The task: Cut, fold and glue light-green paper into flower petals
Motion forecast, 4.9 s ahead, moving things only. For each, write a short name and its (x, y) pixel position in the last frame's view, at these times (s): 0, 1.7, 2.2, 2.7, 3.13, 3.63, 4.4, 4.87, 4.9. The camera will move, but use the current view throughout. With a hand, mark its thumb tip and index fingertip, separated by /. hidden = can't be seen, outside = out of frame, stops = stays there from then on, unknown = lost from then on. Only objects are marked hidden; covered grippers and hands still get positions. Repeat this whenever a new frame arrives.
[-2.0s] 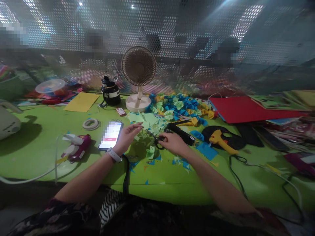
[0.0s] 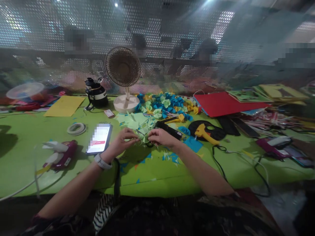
yellow hot glue gun: (204, 134) (204, 134) (204, 134) (204, 134) (200, 132) (196, 122) (154, 133) stops
small light-green paper petal piece: hidden (127, 127) (129, 128) (130, 129) (131, 131) (133, 131) stops
thin blue-handled curling tool: hidden (181, 158) (150, 157) (155, 160) stops
left hand: (140, 141)/(140, 140) (125, 126)/(125, 126) (128, 127)/(127, 128) (130, 129)/(129, 129) (132, 131)/(132, 131) (133, 132)/(133, 132) (134, 133)/(131, 133) stops
right hand: (147, 140)/(148, 139) (171, 147)/(167, 146) (156, 161)/(152, 159) (202, 131)/(202, 127) (200, 136)/(203, 132) (188, 123)/(188, 122) (148, 140)/(147, 138) stops

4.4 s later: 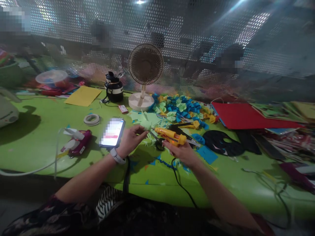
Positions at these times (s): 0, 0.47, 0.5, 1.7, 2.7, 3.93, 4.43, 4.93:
yellow hot glue gun: (171, 136) (170, 136) (170, 136) (170, 138) (169, 138) (203, 132) (235, 148) (221, 147)
right hand: (163, 142)/(161, 139) (163, 144)/(159, 139) (164, 144)/(159, 140) (162, 143)/(159, 138) (162, 143)/(160, 138) (191, 137)/(189, 133) (230, 153)/(235, 142) (224, 149)/(223, 141)

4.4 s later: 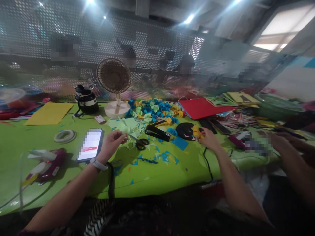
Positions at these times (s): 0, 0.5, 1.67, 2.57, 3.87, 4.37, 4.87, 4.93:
yellow hot glue gun: (198, 133) (189, 134) stops
small light-green paper petal piece: (126, 136) (123, 133) (121, 135) (131, 139) (134, 137) stops
thin blue-handled curling tool: (147, 161) (147, 161) (147, 161) (147, 161) (143, 138) stops
left hand: (128, 134)/(126, 136) (125, 132)/(122, 134) (121, 136)/(121, 138) (131, 143)/(132, 143) (129, 135)/(130, 135) (131, 140)/(132, 136) (131, 137)/(131, 140) (131, 137)/(132, 140)
right hand: (196, 138)/(198, 128) (191, 136)/(190, 130) (131, 143)/(132, 142) (136, 141)/(137, 142) (140, 139)/(140, 139) (139, 140)/(138, 140) (137, 137)/(139, 136) (137, 136)/(138, 136)

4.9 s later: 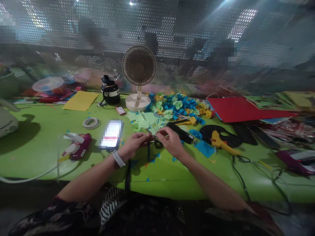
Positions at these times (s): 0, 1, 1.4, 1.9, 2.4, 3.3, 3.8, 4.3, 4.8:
thin blue-handled curling tool: (164, 136) (165, 135) (156, 145) (157, 139) stops
left hand: (151, 134)/(151, 138) (152, 135)/(152, 138) (150, 133)/(150, 135) (150, 135)/(151, 132) (151, 137)/(151, 133) (148, 132)/(150, 131) (149, 135)/(150, 132) (149, 133)/(151, 132) (149, 132)/(148, 134)
right hand: (157, 134)/(158, 134) (159, 133)/(160, 137) (148, 146)/(153, 147) (153, 141)/(153, 141) (155, 140)/(154, 141) (155, 139)/(153, 139) stops

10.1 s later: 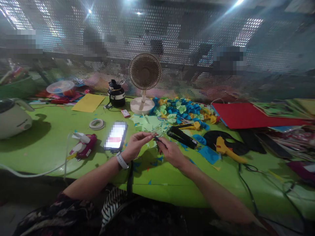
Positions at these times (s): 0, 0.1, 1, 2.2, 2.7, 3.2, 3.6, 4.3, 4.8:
small light-green paper petal piece: (154, 135) (154, 135) (154, 136) (155, 136) (153, 132) (148, 127) (159, 137) (157, 144) (157, 144)
thin blue-handled curling tool: (159, 142) (159, 142) (160, 145) (160, 143) (159, 142) (161, 139) (170, 134) (165, 142) (166, 142)
left hand: (152, 137)/(151, 136) (152, 137)/(151, 137) (152, 137)/(150, 138) (154, 139)/(155, 136) (150, 134)/(150, 132) (143, 127)/(145, 126) (153, 139)/(154, 141) stops
right hand: (157, 143)/(154, 142) (156, 143)/(154, 145) (154, 147)/(154, 145) (156, 144)/(154, 142) (156, 144)/(155, 144) (161, 140)/(160, 140) (164, 137)/(164, 136) (158, 150)/(159, 151) (158, 150)/(158, 151)

